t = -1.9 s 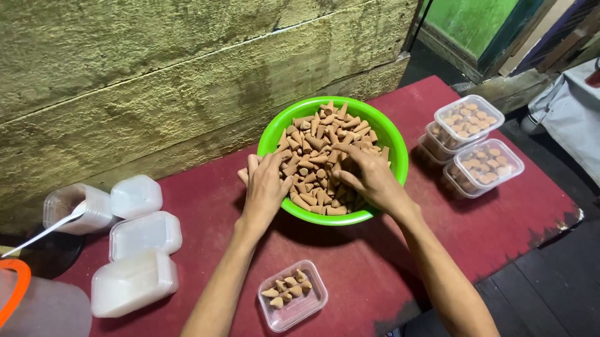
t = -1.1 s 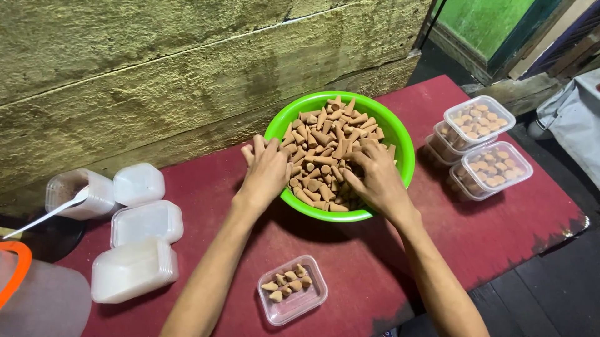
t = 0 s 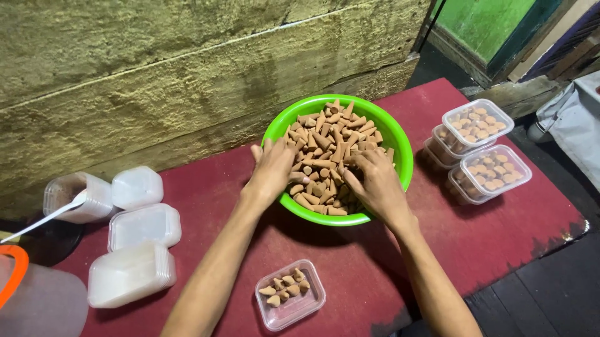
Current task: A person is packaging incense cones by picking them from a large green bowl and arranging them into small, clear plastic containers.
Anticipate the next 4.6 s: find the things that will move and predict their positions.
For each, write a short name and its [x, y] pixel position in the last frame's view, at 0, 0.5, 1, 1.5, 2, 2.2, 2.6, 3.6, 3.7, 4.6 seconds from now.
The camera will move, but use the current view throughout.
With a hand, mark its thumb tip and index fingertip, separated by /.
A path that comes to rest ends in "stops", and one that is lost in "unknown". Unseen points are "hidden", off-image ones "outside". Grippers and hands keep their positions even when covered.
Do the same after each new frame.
brown incense cone: hidden hidden hidden hidden [267, 193] [265, 230] [265, 306] hidden hidden hidden
brown incense cone: hidden hidden hidden hidden hidden [315, 180] [297, 294] hidden hidden hidden
left hand: [305, 183]/[297, 165] [298, 181]/[305, 158] [294, 156]/[293, 154] [280, 160]/[277, 151] [272, 205]/[271, 187] [271, 247]/[271, 213] [265, 317]/[270, 294] [264, 315]/[274, 305] [268, 316]/[275, 303] [263, 308]/[274, 301]
right hand: [343, 171]/[344, 163] [343, 171]/[344, 164] [302, 170]/[308, 166] [314, 164]/[321, 159] [301, 148]/[303, 142] [316, 195]/[303, 182] [299, 308]/[294, 298] [281, 309]/[298, 307] [287, 300]/[298, 305] [278, 313]/[283, 300]

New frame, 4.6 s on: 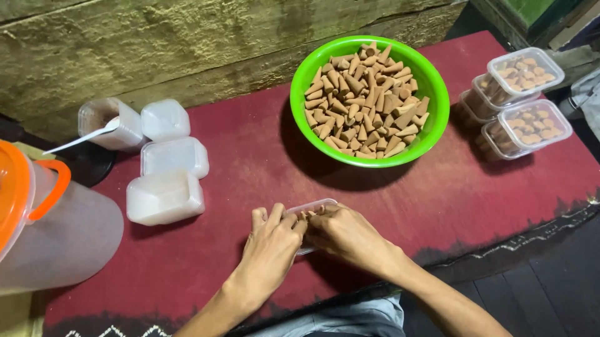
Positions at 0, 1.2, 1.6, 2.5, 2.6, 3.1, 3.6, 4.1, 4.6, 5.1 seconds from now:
left hand: [287, 236]/[298, 231] [295, 245]/[291, 231] [304, 252]/[301, 239] [311, 244]/[316, 246] [305, 242]/[309, 244] [308, 247]/[314, 248] [298, 236]/[304, 238] [298, 239]/[308, 235] [281, 222]/[303, 211] [319, 121]/[316, 119]
right hand: [303, 239]/[308, 229] [308, 243]/[302, 223] [316, 235]/[312, 223] [352, 220]/[332, 214] [355, 222]/[348, 227] [335, 222]/[331, 223] [325, 227]/[324, 211] [325, 224]/[338, 219] [333, 216]/[335, 206] [363, 132]/[369, 121]

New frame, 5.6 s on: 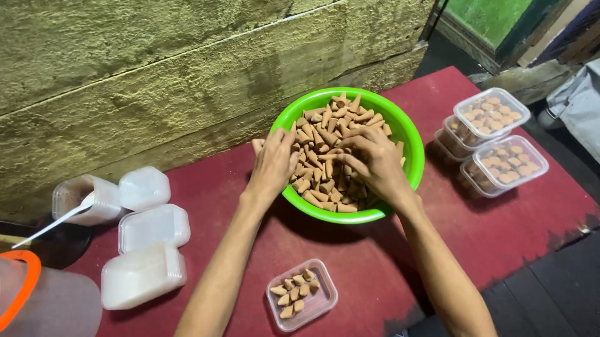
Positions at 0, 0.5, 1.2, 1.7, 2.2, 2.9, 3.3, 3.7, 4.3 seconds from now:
brown incense cone: hidden hidden hidden hidden [291, 136] [266, 128] [260, 131] [260, 130] [255, 135]
left hand: [295, 157]/[298, 144] [308, 170]/[313, 161] [308, 154]/[307, 145] [311, 155]/[308, 145] [295, 144]/[295, 125] [267, 135]/[268, 120] [262, 137]/[261, 123] [263, 137]/[261, 123] [258, 140]/[253, 124]
right hand: [339, 157]/[339, 146] [344, 151]/[341, 141] [351, 165]/[355, 155] [374, 140]/[374, 130] [355, 149]/[355, 144] [312, 138]/[317, 131] [309, 149]/[315, 137] [304, 140]/[305, 132] [297, 152]/[294, 136]

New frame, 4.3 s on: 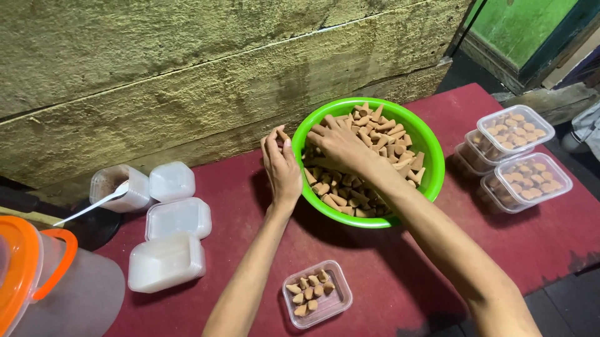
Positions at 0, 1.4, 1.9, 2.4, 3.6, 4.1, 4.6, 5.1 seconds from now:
brown incense cone: [282, 136] hidden hidden hidden [322, 303] stops
left hand: [284, 141]/[281, 126] [312, 305]/[318, 309] [320, 309]/[324, 315] [303, 313]/[309, 299] [289, 309]/[290, 301] [288, 307]/[289, 294] [297, 257]/[298, 251] [339, 186]/[335, 174]
right hand: [318, 156]/[316, 140] [329, 298]/[333, 300] [337, 303]/[342, 302] [336, 293]/[342, 291] [330, 276]/[332, 278] [327, 277]/[328, 275] [378, 212]/[377, 203] [364, 159]/[366, 146]

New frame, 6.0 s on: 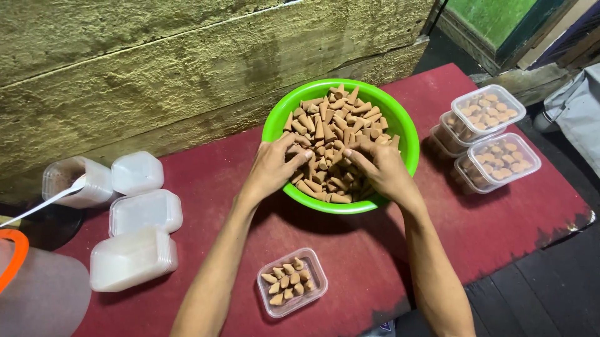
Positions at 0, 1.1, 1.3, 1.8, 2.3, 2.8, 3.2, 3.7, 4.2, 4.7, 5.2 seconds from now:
brown incense cone: hidden hidden hidden hidden [267, 261] [275, 281] stops
brown incense cone: hidden hidden hidden [347, 153] [313, 255] [286, 282] [285, 282] hidden hidden hidden hidden
left hand: [307, 152]/[310, 145] [310, 175]/[315, 161] [324, 185]/[326, 173] [325, 183]/[330, 178] [257, 273]/[264, 259] [278, 295]/[274, 283] [265, 288]/[266, 281] [270, 306]/[276, 285] [271, 305]/[275, 285] stops
right hand: [346, 152]/[342, 150] [349, 152]/[348, 152] [348, 154]/[348, 153] [356, 150]/[348, 146] [321, 254]/[313, 244] [289, 285]/[289, 269] [296, 276]/[297, 261] [296, 293]/[289, 269] [296, 291]/[289, 270] [297, 291]/[292, 272] [296, 293]/[287, 275]

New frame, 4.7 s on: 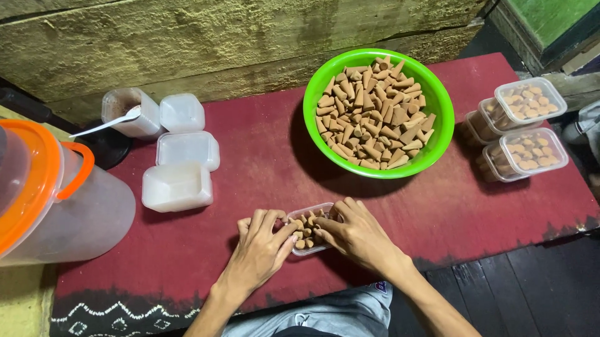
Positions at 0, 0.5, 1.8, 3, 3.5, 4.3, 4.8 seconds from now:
left hand: [294, 238]/[297, 224] [294, 236]/[298, 222] [285, 228]/[286, 211] [349, 118]/[342, 119] [342, 115]/[340, 116] [330, 110]/[346, 88] [329, 114]/[360, 93]
right hand: [317, 233]/[315, 217] [316, 235]/[309, 219] [337, 221]/[335, 204] [385, 110]/[387, 98] [389, 107]/[395, 86] [411, 107]/[400, 91] [399, 115]/[384, 101]

